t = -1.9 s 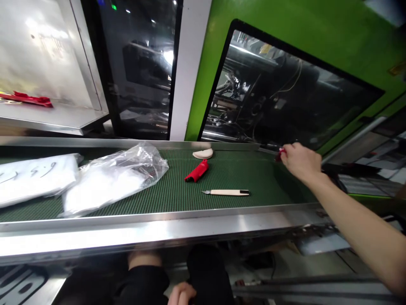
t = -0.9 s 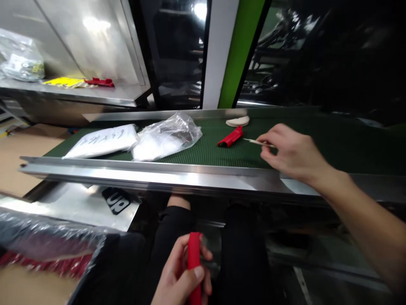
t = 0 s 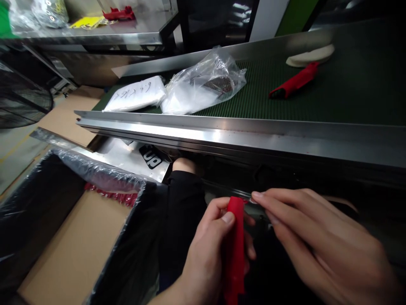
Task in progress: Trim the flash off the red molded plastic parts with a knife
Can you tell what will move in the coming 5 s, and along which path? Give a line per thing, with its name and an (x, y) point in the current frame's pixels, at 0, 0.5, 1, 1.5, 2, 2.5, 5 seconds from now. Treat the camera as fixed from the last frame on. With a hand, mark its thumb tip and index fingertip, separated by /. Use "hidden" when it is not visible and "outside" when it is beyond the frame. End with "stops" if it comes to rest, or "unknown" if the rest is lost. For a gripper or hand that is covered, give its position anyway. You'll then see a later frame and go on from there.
cream-handled craft knife: (263, 202) (264, 204) (267, 205) (281, 227) (262, 204) (262, 205) hidden
right hand: (279, 220)/(258, 200) (279, 224)/(260, 205) (279, 226)/(263, 199) (282, 214)/(265, 177) (278, 222)/(261, 204) (257, 228)/(249, 202) unknown

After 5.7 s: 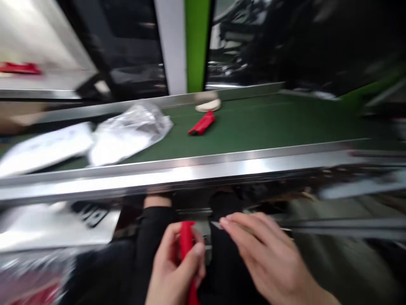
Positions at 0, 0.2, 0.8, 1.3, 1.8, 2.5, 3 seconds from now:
red molded plastic part: (187, 254) (179, 274) (183, 273) (180, 288) (179, 294) outside outside
cream-handled craft knife: (244, 227) (225, 231) (224, 231) (208, 244) (202, 249) (224, 240) hidden
left hand: (201, 240)/(193, 242) (196, 247)/(188, 247) (197, 250)/(191, 246) (185, 271)/(190, 263) (182, 290)/(189, 274) (168, 291)/(196, 302) outside
right hand: (244, 239)/(224, 223) (223, 246)/(201, 234) (220, 247)/(200, 236) (223, 258)/(203, 251) (219, 256)/(199, 249) (225, 263)/(197, 268) unknown

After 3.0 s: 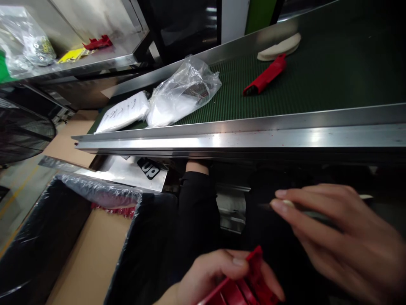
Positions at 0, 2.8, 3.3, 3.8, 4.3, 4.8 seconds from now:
red molded plastic part: (241, 286) (223, 84) (229, 92) stops
red molded plastic part: (266, 76) (266, 76) (271, 201) (228, 232) (217, 253) (217, 258)
cream-handled craft knife: hidden hidden hidden (259, 232) (230, 209) (227, 214)
left hand: (232, 253)/(268, 290) (275, 73)/(260, 70) (270, 224)/(298, 212) (229, 205)/(227, 192) (218, 223)/(223, 216) (209, 224)/(221, 222)

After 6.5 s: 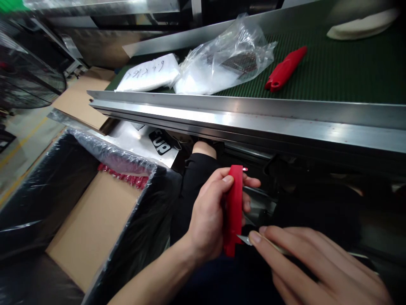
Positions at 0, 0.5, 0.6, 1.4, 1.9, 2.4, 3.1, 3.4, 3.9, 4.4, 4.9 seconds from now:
red molded plastic part: (233, 211) (238, 206) (242, 213) (269, 227) (266, 225) (266, 224) (267, 224) (268, 225) (263, 227) (266, 228) (266, 230)
cream-handled craft knife: (279, 247) (297, 228) (296, 221) (306, 187) (314, 193) (297, 193) (314, 196) (297, 196) (301, 197) (298, 200) (296, 201)
left hand: (232, 176)/(244, 179) (246, 183)/(246, 177) (259, 196)/(251, 184) (306, 228)/(281, 212) (290, 214)/(277, 204) (291, 211)/(273, 203) (293, 216)/(276, 206) (292, 216)/(277, 206) (289, 223)/(278, 213) (285, 219)/(279, 208) (280, 225)/(281, 211)
right hand: (274, 252)/(252, 242) (302, 236)/(291, 219) (300, 230)/(291, 212) (286, 188)/(279, 198) (311, 201)/(305, 181) (306, 215)/(301, 192) (323, 219)/(321, 197) (309, 217)/(302, 195) (314, 215)/(310, 193) (314, 221)/(304, 203) (312, 221)/(300, 203)

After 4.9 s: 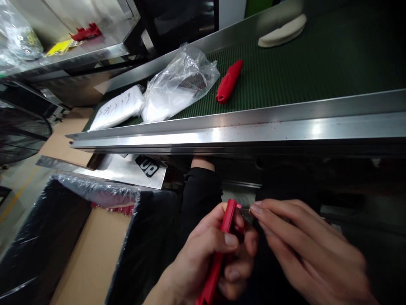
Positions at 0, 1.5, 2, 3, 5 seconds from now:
red molded plastic part: (219, 252) (223, 253) (225, 254) (225, 254) (180, 211)
cream-handled craft knife: (254, 210) (258, 214) (257, 212) (277, 214) (281, 100)
left hand: (235, 242)/(238, 226) (235, 240)/(245, 227) (236, 239)/(244, 226) (233, 237)/(246, 230) (177, 184)/(187, 187)
right hand: (272, 227)/(254, 213) (277, 231)/(258, 218) (276, 231)/(257, 217) (272, 228)/(255, 216) (292, 132)/(272, 112)

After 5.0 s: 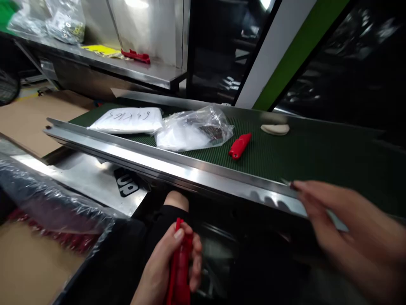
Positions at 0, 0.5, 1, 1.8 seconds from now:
red molded plastic part: (180, 264) (171, 257) (161, 250) (213, 264)
cream-handled craft knife: (295, 186) (284, 167) stops
small clear plastic bag: hidden hidden (206, 159) (226, 275)
right hand: (301, 213)/(292, 194) (202, 144)/(203, 147) (200, 152)/(206, 165) (220, 272)/(214, 254)

